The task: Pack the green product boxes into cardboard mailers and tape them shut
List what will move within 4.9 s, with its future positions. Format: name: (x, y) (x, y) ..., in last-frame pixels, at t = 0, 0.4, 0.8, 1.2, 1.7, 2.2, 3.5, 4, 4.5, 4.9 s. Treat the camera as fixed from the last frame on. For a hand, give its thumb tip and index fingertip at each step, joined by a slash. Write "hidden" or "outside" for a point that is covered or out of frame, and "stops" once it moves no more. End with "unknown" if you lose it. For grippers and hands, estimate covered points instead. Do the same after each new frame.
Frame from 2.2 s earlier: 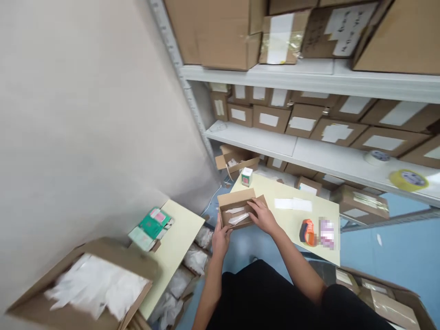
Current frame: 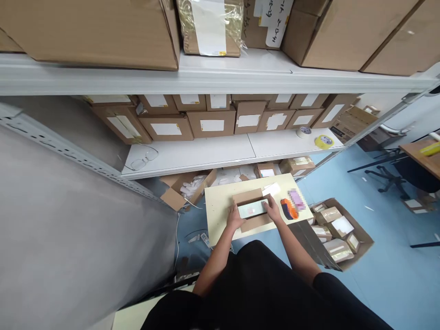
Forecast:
small cardboard mailer box: (252, 210) (252, 210) (253, 207) (258, 216) (252, 285) outside outside outside (256, 259) (266, 221)
pale green product box: (252, 209) (252, 212) (250, 210) (254, 220) (248, 287) outside outside outside (258, 262) (266, 223)
white padding piece: hidden hidden hidden hidden hidden hidden outside outside (254, 253) (265, 217)
left hand: (245, 221)/(236, 202) (247, 230)/(243, 212) (247, 224)/(244, 218) (256, 232)/(254, 230) (263, 311)/(260, 305) outside outside outside (262, 288)/(261, 283) unknown
right hand: (264, 201)/(267, 194) (264, 206)/(265, 196) (268, 212)/(266, 200) (274, 221)/(269, 208) (255, 283)/(244, 277) outside outside outside (277, 247)/(267, 244) (285, 223)/(277, 214)

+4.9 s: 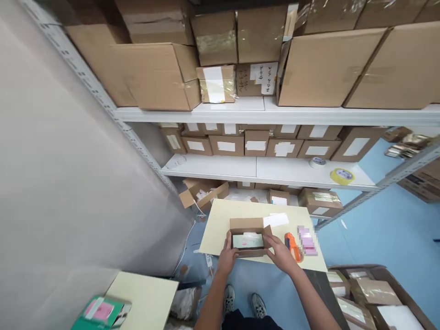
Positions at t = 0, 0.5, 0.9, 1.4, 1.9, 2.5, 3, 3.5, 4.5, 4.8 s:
orange and blue tape dispenser: (293, 247) (293, 247) (293, 247) (293, 247) (293, 247) (293, 247) (290, 240) (281, 240) (262, 240) (259, 245)
right hand: (267, 249)/(262, 237) (268, 251)/(274, 239) (257, 248)/(263, 237) (254, 268)/(257, 242) (258, 242)/(266, 230) (262, 239)/(270, 231) (291, 245)/(291, 246) unknown

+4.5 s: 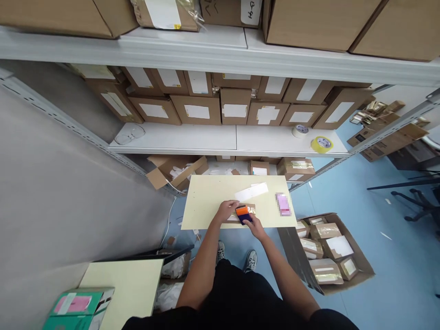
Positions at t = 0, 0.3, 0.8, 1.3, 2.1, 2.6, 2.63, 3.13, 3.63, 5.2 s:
small cardboard mailer box: (237, 213) (237, 214) (237, 214) (237, 214) (237, 214) (237, 214) (237, 214) (237, 214) (237, 214) (211, 212)
orange and blue tape dispenser: (243, 214) (241, 218) (242, 218) (243, 216) (237, 216) (236, 213) (236, 214) (236, 213) (237, 213) (213, 209)
left hand: (238, 203)/(239, 202) (241, 215)/(241, 211) (242, 212)/(242, 210) (238, 207)/(240, 208) (213, 208)/(212, 209) (219, 210)/(219, 211) (220, 210)/(219, 211) (219, 210)/(220, 213) (223, 208)/(225, 211) (197, 203)/(202, 206)
right hand: (243, 220)/(244, 218) (242, 225)/(243, 222) (243, 226)/(243, 221) (246, 222)/(244, 217) (240, 215)/(243, 217) (238, 212)/(241, 215) (238, 212)/(241, 215) (237, 211)/(240, 213) (237, 211)/(243, 212) (211, 207)/(223, 208)

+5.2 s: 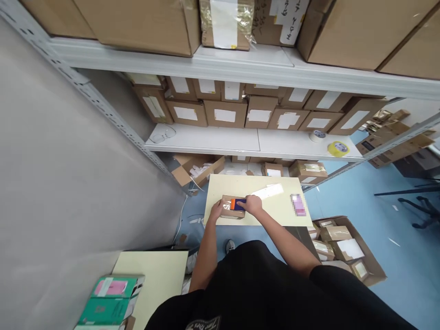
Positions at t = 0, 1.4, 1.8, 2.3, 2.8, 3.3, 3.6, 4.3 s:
small cardboard mailer box: (232, 207) (236, 209) (247, 211) (239, 205) (237, 204) (236, 204) (233, 205) (237, 201)
orange and blue tape dispenser: (239, 204) (234, 204) (256, 210) (265, 210) (234, 202) (266, 206) (256, 205) (281, 204)
left hand: (222, 198)/(225, 201) (223, 199)/(223, 198) (235, 202)/(231, 200) (224, 199)/(223, 197) unknown
right hand: (237, 201)/(247, 203) (232, 202)/(242, 203) (255, 207)/(264, 210) (264, 206)/(272, 211) (231, 200)/(241, 200) (263, 204)/(271, 205) (255, 204)/(258, 205) (246, 199)/(245, 199)

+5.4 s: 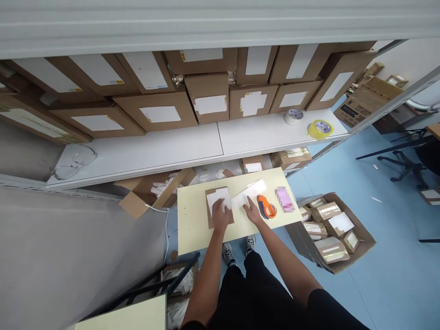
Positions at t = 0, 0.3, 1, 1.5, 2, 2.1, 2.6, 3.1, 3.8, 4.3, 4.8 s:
strip of white labels: (249, 194) (252, 190) (250, 191) (261, 191) (265, 190) (262, 191) (261, 182) (256, 189) stops
white shipping label: hidden hidden hidden hidden hidden hidden (264, 192) (258, 186) (268, 206) (244, 209) (180, 223)
left hand: (226, 206)/(222, 197) (244, 199)/(240, 192) (251, 188)/(249, 185) (267, 187)/(262, 186) (268, 181)/(263, 176) (270, 182)/(265, 175) (268, 202)/(261, 200) (265, 196)/(258, 190) (275, 206)/(271, 202) (249, 207)/(248, 204) unknown

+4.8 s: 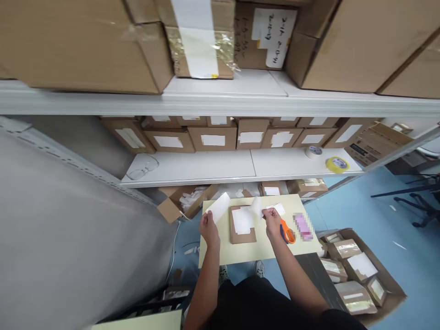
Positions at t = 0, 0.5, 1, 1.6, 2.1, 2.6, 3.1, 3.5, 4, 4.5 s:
small cardboard mailer box: (242, 224) (242, 224) (242, 224) (242, 224) (242, 224) (242, 224) (242, 224) (233, 223) (229, 224) (279, 218)
white shipping label: (224, 226) (171, 230) (205, 220) (243, 220) (247, 221) (248, 221) (246, 218) (230, 221) hidden hidden
label backing paper: (257, 207) (191, 199) hidden hidden hidden hidden hidden hidden hidden hidden
right hand: (262, 210)/(266, 213) (194, 199)/(197, 197) (211, 223)/(210, 228) (245, 229)/(245, 230) (255, 234)/(257, 230) (254, 235)/(256, 234) (253, 234)/(252, 229) (244, 238)/(242, 232) (233, 236)/(232, 232) (284, 236)/(287, 229)

